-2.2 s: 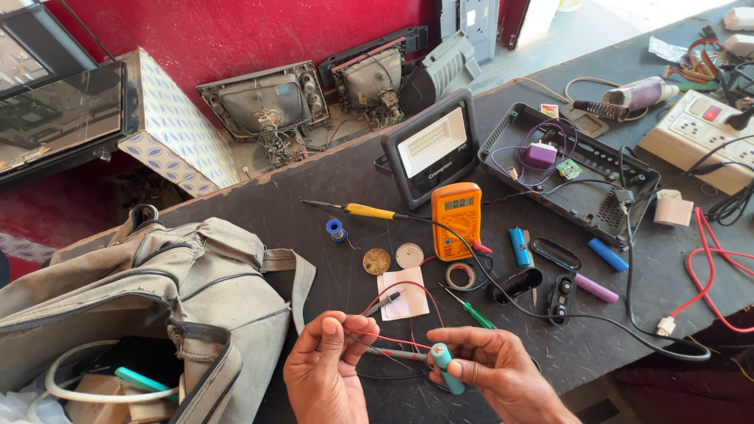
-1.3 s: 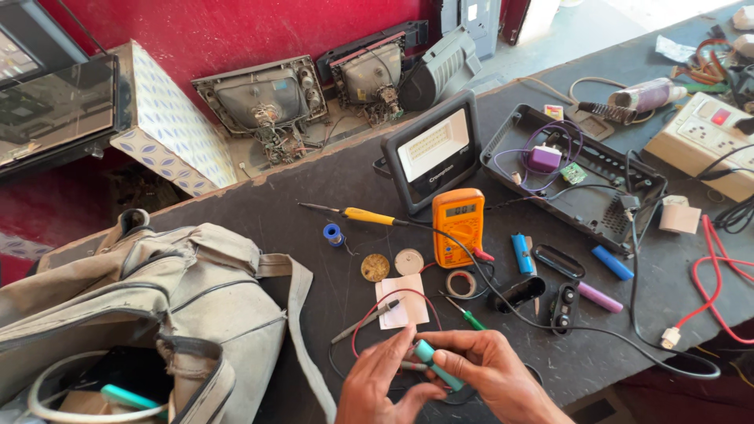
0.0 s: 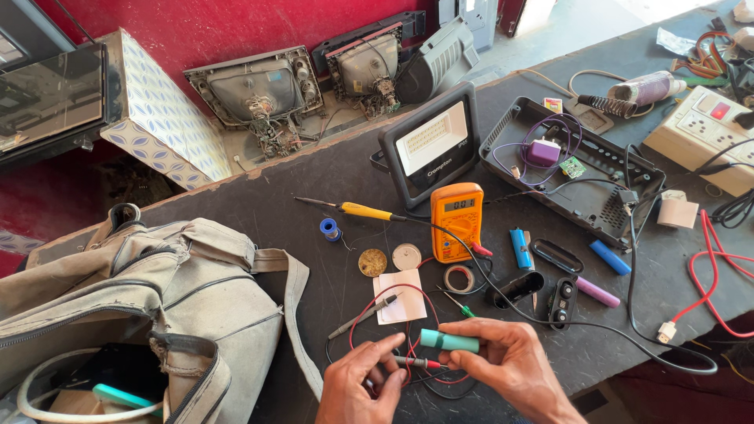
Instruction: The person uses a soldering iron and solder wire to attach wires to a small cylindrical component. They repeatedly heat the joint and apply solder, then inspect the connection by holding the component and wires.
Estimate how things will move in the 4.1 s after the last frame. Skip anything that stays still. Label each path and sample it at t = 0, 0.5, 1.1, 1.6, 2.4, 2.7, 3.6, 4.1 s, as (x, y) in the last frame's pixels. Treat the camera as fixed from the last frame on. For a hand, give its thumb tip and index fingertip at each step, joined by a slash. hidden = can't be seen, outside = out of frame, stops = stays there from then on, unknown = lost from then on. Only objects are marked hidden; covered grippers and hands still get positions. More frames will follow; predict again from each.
teal cylindrical battery with wires: (449, 342) (450, 345) (449, 352) (433, 356) (396, 330) (399, 330) (414, 349) (422, 347)
roll of black electrical tape: (458, 279) (458, 279) (458, 279) (458, 279) (455, 278) (453, 276) (447, 315) (457, 301)
left hand: (401, 378)/(402, 329) (388, 359)/(380, 357) (444, 373)/(422, 333) (422, 373)/(417, 355) (387, 346)/(381, 337) (391, 349)/(384, 337) (405, 368)/(391, 348) (412, 367)/(399, 362)
right hand: (455, 357)/(441, 330) (456, 354)/(441, 337) (455, 360)/(439, 345) (439, 368)/(426, 352) (442, 288)/(451, 288) (444, 291)/(443, 278) (453, 350)/(443, 336) (451, 349)/(449, 341)

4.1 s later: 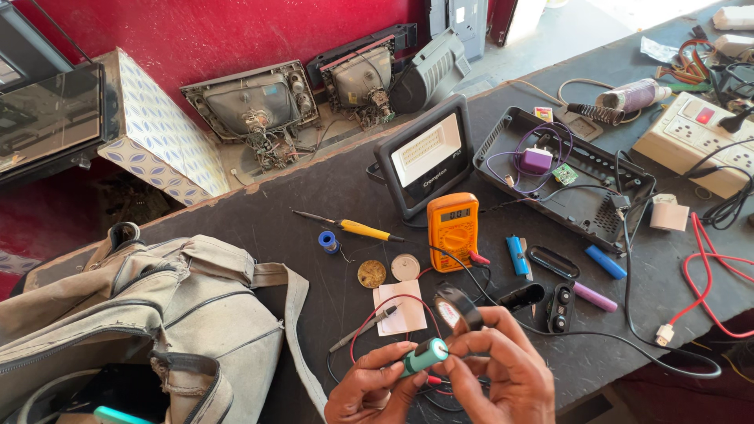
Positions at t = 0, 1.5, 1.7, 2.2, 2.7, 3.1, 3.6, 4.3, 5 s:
teal cylindrical battery with wires: (423, 357) (438, 341) (435, 344) (440, 336) (431, 345) (409, 335) (436, 360) (425, 352) (415, 324)
roll of black electrical tape: (457, 310) (425, 316) (424, 318) (439, 305) (443, 302) (461, 343) (459, 339) (431, 326) (432, 353)
left hand: (414, 377)/(401, 373) (422, 367)/(413, 363) (415, 371)/(406, 367) (425, 370)/(400, 323) (426, 360)/(419, 330) (411, 352)/(395, 312) (430, 380)/(420, 328) (432, 368)/(424, 340) (413, 331)/(404, 313)
right hand: (452, 358)/(450, 350) (461, 326)/(436, 323) (458, 329)/(433, 323) (450, 334)/(443, 316) (449, 347)/(443, 332) (467, 341)/(463, 312) (458, 326)/(431, 318) (452, 349)/(439, 307) (439, 363)/(436, 360)

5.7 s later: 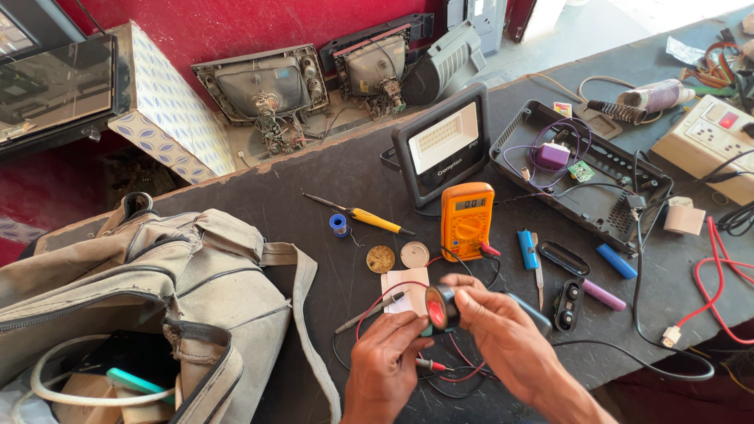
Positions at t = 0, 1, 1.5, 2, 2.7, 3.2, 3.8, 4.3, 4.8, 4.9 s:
teal cylindrical battery with wires: (425, 329) (447, 317) (395, 311) (414, 324) (413, 322) (397, 313) (375, 304) (386, 311) (401, 332) (399, 337)
roll of black electrical tape: (441, 309) (449, 299) (430, 331) (440, 323) (444, 320) (420, 344) (404, 337) (410, 347) (433, 337) (429, 333)
left hand: (419, 342)/(424, 319) (444, 332)/(434, 294) (405, 320)/(404, 303) (417, 324)/(420, 302) (413, 317)/(408, 305) (394, 308)/(386, 301) (368, 310)/(352, 298) (378, 321)/(361, 301) (392, 341)/(379, 318) (389, 343)/(375, 316)
right hand: (461, 297)/(438, 305) (451, 332)/(442, 303) (425, 360)/(429, 348) (442, 354)/(438, 338) (452, 351)/(456, 337) (432, 374)/(436, 350) (441, 358)/(445, 348) (448, 336)/(414, 333) (437, 336)/(427, 313) (436, 337)/(427, 312)

